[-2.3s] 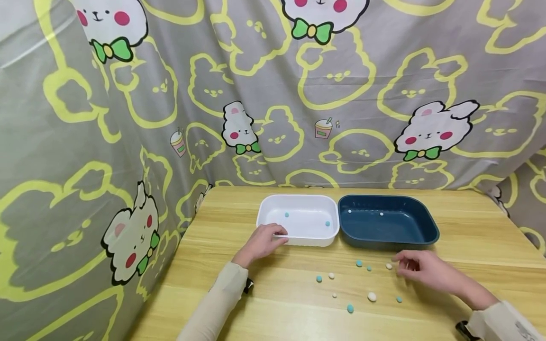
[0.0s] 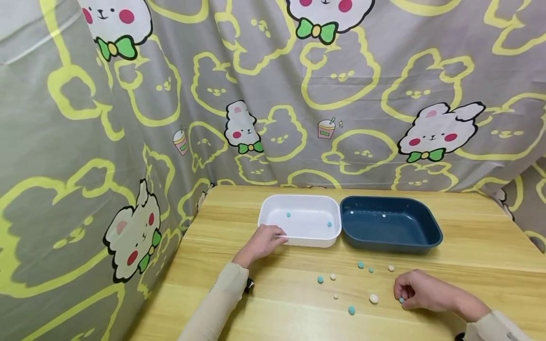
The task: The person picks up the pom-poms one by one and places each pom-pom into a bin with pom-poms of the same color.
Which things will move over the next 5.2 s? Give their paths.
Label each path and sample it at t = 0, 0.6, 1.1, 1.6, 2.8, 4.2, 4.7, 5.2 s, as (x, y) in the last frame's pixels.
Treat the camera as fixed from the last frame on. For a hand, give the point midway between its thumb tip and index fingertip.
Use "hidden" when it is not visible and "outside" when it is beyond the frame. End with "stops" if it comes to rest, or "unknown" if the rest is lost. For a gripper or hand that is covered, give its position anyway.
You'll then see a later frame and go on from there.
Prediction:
small teal pom-pom: (402, 300) (403, 300) (402, 299) (402, 299) (390, 274) (342, 227) (329, 217) (323, 211)
right hand: (403, 307) (405, 307) (404, 306) (404, 306) (392, 278) (342, 231) (330, 220) (324, 212)

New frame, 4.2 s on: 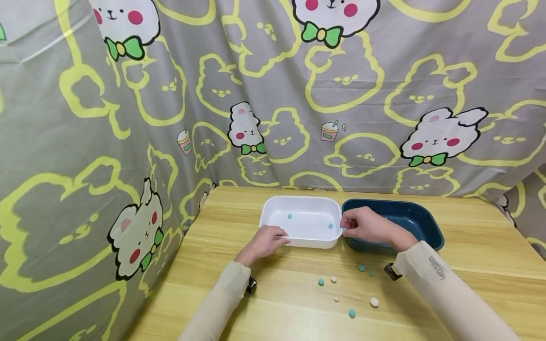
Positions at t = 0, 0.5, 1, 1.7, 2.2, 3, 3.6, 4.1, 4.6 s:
small teal pom-pom: (344, 229) (331, 219) (325, 213) (319, 208) (318, 207) (312, 222) stops
right hand: (345, 234) (332, 222) (326, 214) (318, 210) (318, 210) (319, 208) (334, 212) (352, 223) (370, 240)

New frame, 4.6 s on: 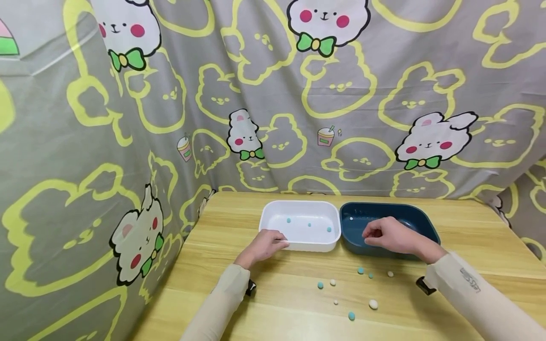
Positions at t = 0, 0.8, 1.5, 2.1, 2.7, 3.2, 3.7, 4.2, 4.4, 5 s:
small teal pom-pom: (370, 276) (370, 276) (370, 276) (371, 276) (371, 277) (370, 275) (370, 274) (365, 265) (363, 258) (356, 240)
right hand: (366, 242) (376, 266) (374, 279) (372, 281) (371, 282) (371, 279) (370, 278) (366, 269) (363, 263) (357, 245)

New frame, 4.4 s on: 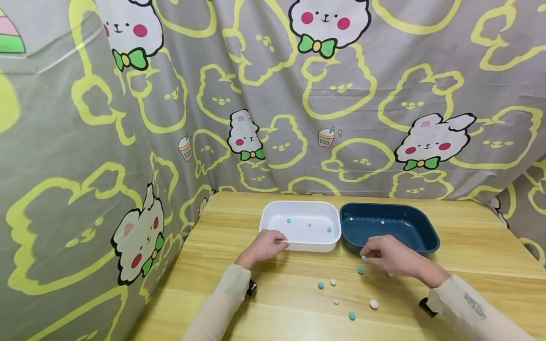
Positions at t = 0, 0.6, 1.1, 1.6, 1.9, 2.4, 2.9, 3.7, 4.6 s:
small teal pom-pom: (363, 258) (357, 240) (351, 230) (346, 225) (343, 222) (338, 219) (334, 217) (324, 218) (325, 218)
right hand: (364, 263) (358, 244) (352, 235) (346, 228) (344, 225) (338, 221) (334, 219) (325, 220) (326, 222)

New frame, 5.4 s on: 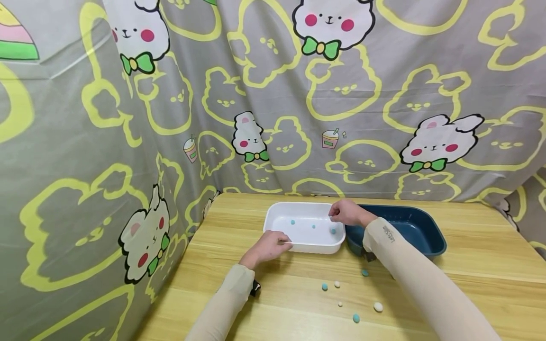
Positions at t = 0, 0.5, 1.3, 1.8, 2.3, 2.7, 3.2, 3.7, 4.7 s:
right hand: (332, 220) (330, 217) (337, 216) (352, 235) (368, 255) (373, 265) (369, 274) (367, 278) (366, 280)

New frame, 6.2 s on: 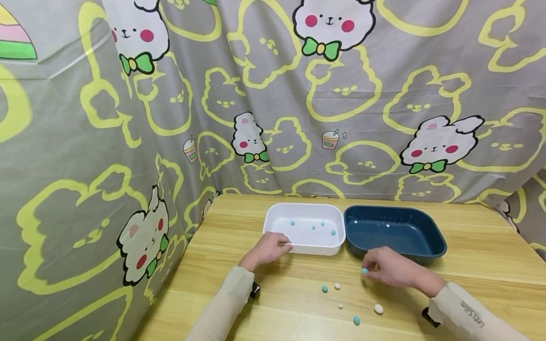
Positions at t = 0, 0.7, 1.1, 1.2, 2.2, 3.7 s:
medium teal pom-pom: (364, 271) (362, 261) (359, 253) (358, 251) (347, 235) (336, 224)
right hand: (365, 276) (364, 266) (360, 258) (360, 257) (349, 239) (337, 228)

